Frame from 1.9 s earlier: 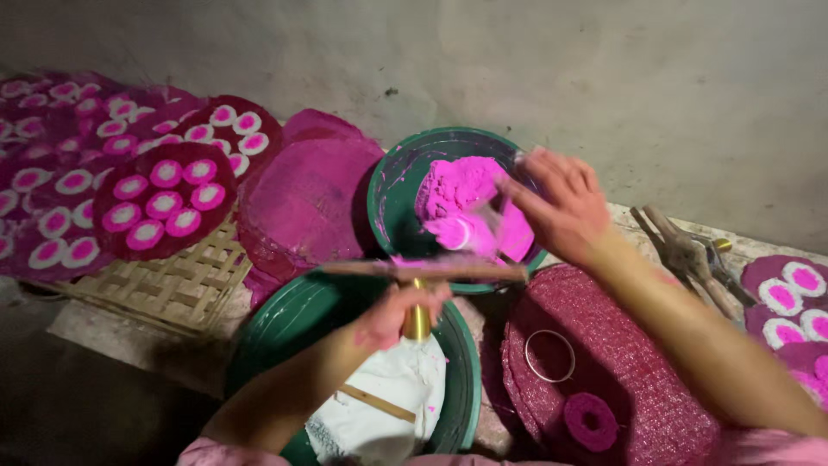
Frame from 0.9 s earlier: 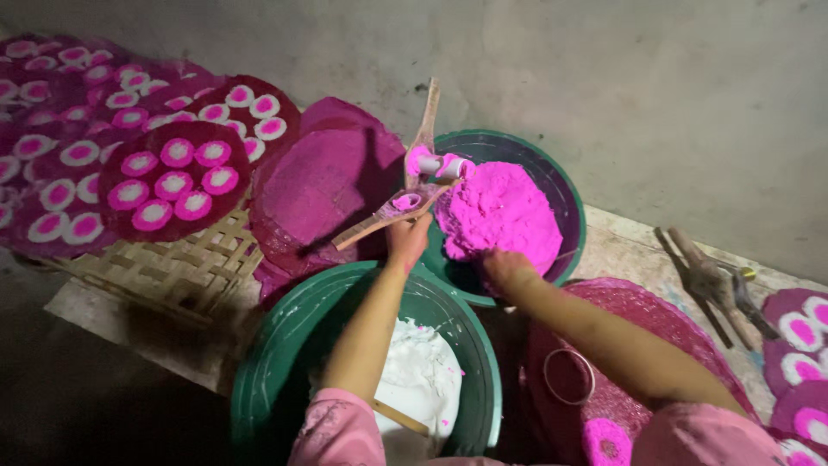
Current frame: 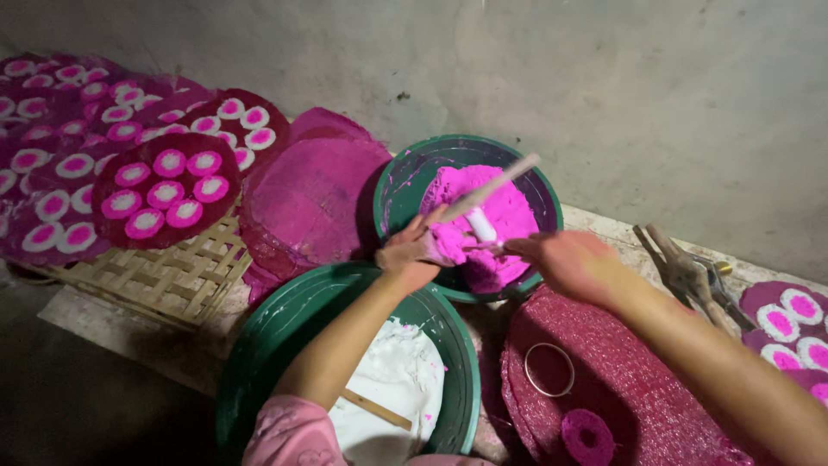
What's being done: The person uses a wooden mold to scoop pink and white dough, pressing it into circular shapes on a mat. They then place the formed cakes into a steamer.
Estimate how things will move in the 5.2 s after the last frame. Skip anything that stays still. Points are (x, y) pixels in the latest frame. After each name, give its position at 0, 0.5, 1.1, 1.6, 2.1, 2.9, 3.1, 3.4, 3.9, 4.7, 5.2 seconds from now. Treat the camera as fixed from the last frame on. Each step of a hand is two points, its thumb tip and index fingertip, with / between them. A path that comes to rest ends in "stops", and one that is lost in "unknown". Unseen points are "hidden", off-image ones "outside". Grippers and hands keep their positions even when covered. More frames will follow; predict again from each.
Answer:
wooden dough press with brass barrel: (437, 241) (431, 225) (435, 205) (467, 272) (448, 228) (442, 247) (412, 231) (424, 234) (406, 200) (425, 212) (424, 195)
pink-stained wooden spatula: (489, 246) (484, 223) (484, 249) (491, 236) (486, 223) (475, 242) (496, 224) (481, 233) (474, 184) (459, 202) (479, 247)
left hand: (453, 246)/(448, 206) (450, 225)/(432, 190) (452, 212)/(424, 168) (496, 269)/(499, 224) (470, 240)/(462, 190) (469, 270)/(467, 226) (433, 250)/(432, 241) (448, 242)/(441, 210) (428, 197)/(418, 163) (440, 210)/(422, 173) (439, 205)/(424, 158)
right hand: (529, 262)/(500, 249) (517, 257)/(495, 223) (492, 258)/(484, 232) (520, 249)/(487, 240) (513, 232)/(507, 233) (504, 259)/(504, 259) (530, 242)/(518, 235) (530, 238)/(511, 230) (520, 195)/(503, 189) (479, 237)/(461, 205) (487, 254)/(479, 231)

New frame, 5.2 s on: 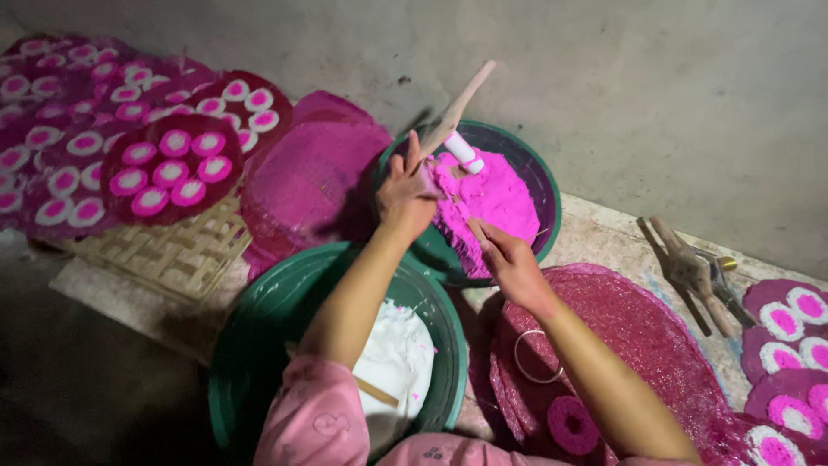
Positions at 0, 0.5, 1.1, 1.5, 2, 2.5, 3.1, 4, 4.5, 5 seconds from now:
wooden dough press with brass barrel: (424, 179) (283, 270) (267, 344) (267, 343) (330, 332) (586, 422) outside outside outside outside
pink-stained wooden spatula: (476, 233) (463, 223) (493, 236) stops
thin white ring mold: (540, 356) (540, 356) (540, 356) (540, 356) (540, 356) (540, 356) (540, 356) (540, 356) (540, 356) (556, 418)
round red mesh mat: (602, 362) (602, 362) (602, 362) (602, 362) (602, 362) (602, 362) (602, 362) (556, 357) (584, 381) (583, 379)
left hand: (438, 189)/(425, 141) (312, 282)/(309, 272) (298, 334)/(275, 314) (293, 327)/(260, 305) (342, 316)/(326, 300) (547, 451)/(568, 426) outside (476, 373)/(464, 342) (531, 440)/(513, 365) (560, 444)/(528, 361)
right hand: (483, 239)/(477, 216) (460, 239)/(453, 218) (367, 326)/(364, 327) (317, 322)/(316, 309) (411, 352)/(370, 329) outside/(705, 345) outside outside outside outside

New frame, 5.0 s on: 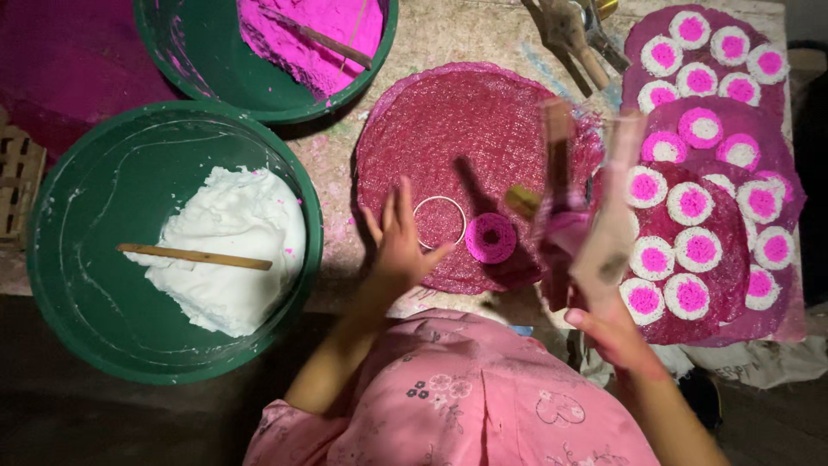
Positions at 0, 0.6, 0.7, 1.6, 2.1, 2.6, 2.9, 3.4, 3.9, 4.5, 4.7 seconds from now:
wooden dough press with brass barrel: (582, 236) (495, 210) (485, 205) (458, 192) (499, 181) (619, 185) (647, 203) (626, 197) (523, 211) (446, 202) (466, 199)
thin white ring mold: (439, 223) (431, 226) (431, 226) (431, 226) (431, 226) (437, 221) (413, 165) (432, 203) (438, 222) stops
round red mesh mat: (466, 177) (475, 170) (475, 170) (475, 170) (475, 170) (475, 170) (475, 170) (487, 182) stops
left hand: (454, 245)/(404, 178) (369, 153)/(380, 139) (360, 147)/(371, 139) (345, 123)/(357, 130) (391, 138)/(410, 124) (450, 255)/(432, 175) (400, 171)/(361, 125) (427, 233)/(429, 223) (413, 197)/(428, 154) (318, 151)/(352, 164) (353, 153)/(376, 165)
right hand: (573, 312)/(564, 264) (551, 214)/(527, 251) (531, 209)/(540, 239) (483, 211)/(497, 216) (543, 199)/(553, 211) (680, 235)/(608, 222) (701, 257)/(639, 258) (679, 249)/(616, 213) (572, 252)/(540, 257) (477, 214)/(495, 228) (493, 209)/(521, 229)

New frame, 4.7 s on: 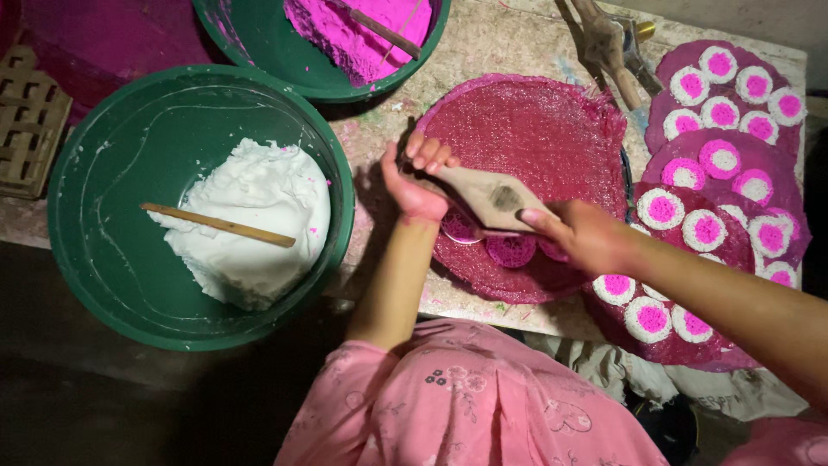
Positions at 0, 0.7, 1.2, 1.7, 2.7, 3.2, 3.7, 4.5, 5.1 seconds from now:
wooden dough press with brass barrel: (495, 201) (501, 191) (660, 201) (715, 258) (699, 249) (695, 251) (484, 315) (231, 74) (264, 8)
pink-stained wooden spatula: (378, 28) (378, 28) (378, 28) (378, 28) (378, 28) (378, 28) (378, 28) (378, 28) (380, 9)
thin white ring mold: (463, 221) (463, 221) (470, 215) (460, 217) (465, 213) (468, 175) (475, 149) stops
left hand: (389, 141)/(410, 156) (405, 131)/(418, 151) (488, 229)/(488, 190) (487, 211)/(482, 207) (468, 242)/(450, 171) (471, 210)/(449, 135) (483, 362)/(521, 308) (258, 131)/(290, 116) (278, 37)/(279, 38)
right hand: (523, 212)/(544, 236) (531, 202)/(541, 212) (709, 243)/(634, 246) (739, 313)/(676, 287) (722, 305)/(660, 271) (716, 311)/(656, 275) (553, 340)/(560, 272) (443, 156)/(465, 137) (381, 22)/outside

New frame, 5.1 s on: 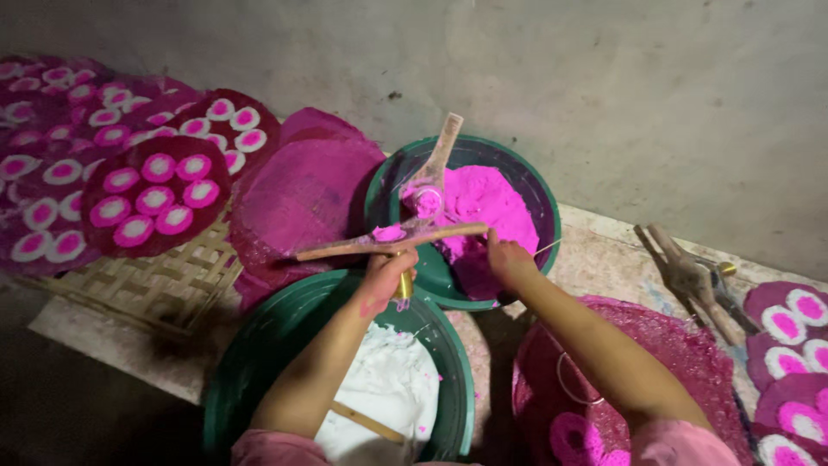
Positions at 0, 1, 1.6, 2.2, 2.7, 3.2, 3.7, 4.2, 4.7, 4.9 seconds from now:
wooden dough press with brass barrel: (408, 233) (387, 208) (462, 245) (449, 233) (429, 217) (429, 203) (448, 235) (446, 229) (427, 212) (424, 202)
pink-stained wooden spatula: (492, 237) hidden (490, 244) (479, 232) (471, 229) (476, 243) (477, 230) (503, 223) (487, 214) (470, 229)
left hand: (413, 254)/(412, 253) (411, 213)/(409, 217) (476, 253)/(470, 210) (471, 241)/(465, 198) (447, 215)/(439, 195) (451, 211)/(433, 170) (468, 252)/(462, 198) (466, 242)/(460, 201) (450, 217)/(429, 183) (450, 203)/(436, 170)
right hand: (490, 244)/(489, 222) (460, 276)/(466, 269) (519, 262)/(512, 253) (494, 244)/(493, 241) (489, 257)/(479, 229) (480, 252)/(474, 231) (490, 252)/(495, 249) (536, 239)/(534, 236) (509, 242)/(506, 227) (480, 252)/(477, 233)

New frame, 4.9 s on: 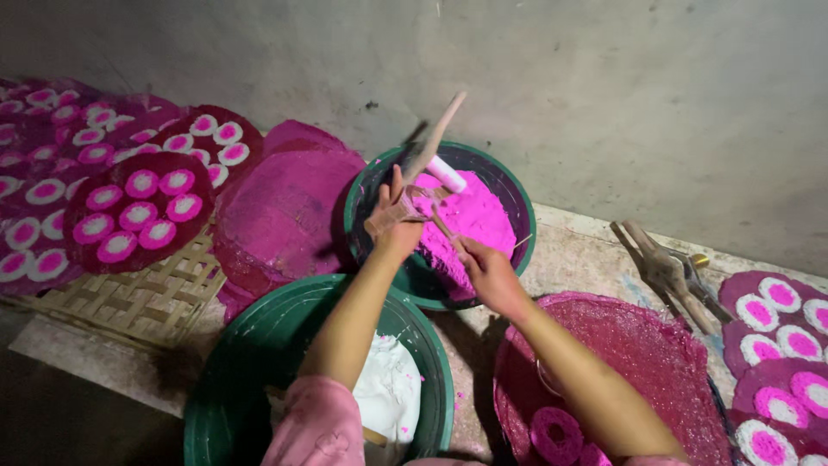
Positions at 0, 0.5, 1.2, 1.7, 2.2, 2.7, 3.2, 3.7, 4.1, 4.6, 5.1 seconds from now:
wooden dough press with brass barrel: (404, 207) (425, 228) outside (640, 439) outside outside outside (633, 445) (584, 419) (601, 413) (584, 430)
pink-stained wooden spatula: (446, 230) (491, 277) stops
thin white ring mold: (556, 373) (556, 373) (556, 373) (556, 373) (556, 373) (547, 426) (550, 441) stops
round red mesh mat: (605, 386) (605, 386) (605, 386) (605, 386) (579, 393) (589, 405) (608, 402) stops
left hand: (429, 207)/(413, 175) (436, 253)/(449, 245) outside/(527, 448) (607, 460)/(624, 411) (504, 398)/(489, 370) (545, 456)/(544, 446) (523, 401)/(577, 382) (521, 380)/(532, 359) (464, 346)/(485, 346) (491, 337)/(511, 339) (486, 352)/(500, 354)
right hand: (459, 253)/(456, 235) (509, 206)/(514, 163) outside outside outside outside outside outside (634, 457)/outside (642, 452)/(641, 455) outside

